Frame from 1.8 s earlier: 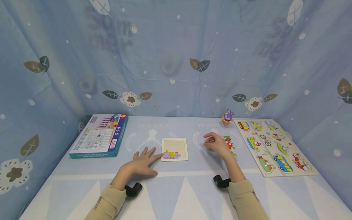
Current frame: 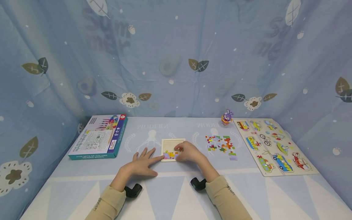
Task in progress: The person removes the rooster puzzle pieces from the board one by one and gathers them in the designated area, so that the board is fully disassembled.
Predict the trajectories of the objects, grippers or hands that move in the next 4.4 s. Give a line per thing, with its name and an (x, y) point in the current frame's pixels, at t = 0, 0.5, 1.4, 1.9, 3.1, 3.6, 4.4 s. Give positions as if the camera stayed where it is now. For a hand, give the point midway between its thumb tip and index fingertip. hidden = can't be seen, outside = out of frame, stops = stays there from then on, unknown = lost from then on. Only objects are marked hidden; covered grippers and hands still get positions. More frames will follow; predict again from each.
yellow and purple puzzle piece: (173, 155) (173, 155) (173, 154) (174, 154) (207, 148) (216, 150) (223, 153)
right hand: (173, 156) (173, 159) (172, 157) (174, 154) (209, 147) (219, 148) (225, 152)

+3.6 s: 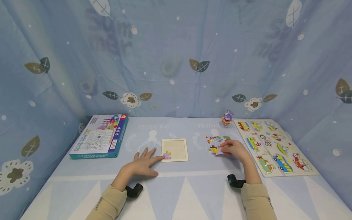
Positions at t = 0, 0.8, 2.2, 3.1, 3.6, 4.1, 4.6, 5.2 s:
yellow and purple puzzle piece: (216, 150) (223, 154) (224, 155) (224, 155) (224, 155) (224, 155) (224, 155) hidden
right hand: (219, 148) (226, 153) (190, 144) (169, 154) (165, 157) (165, 155) (172, 150) unknown

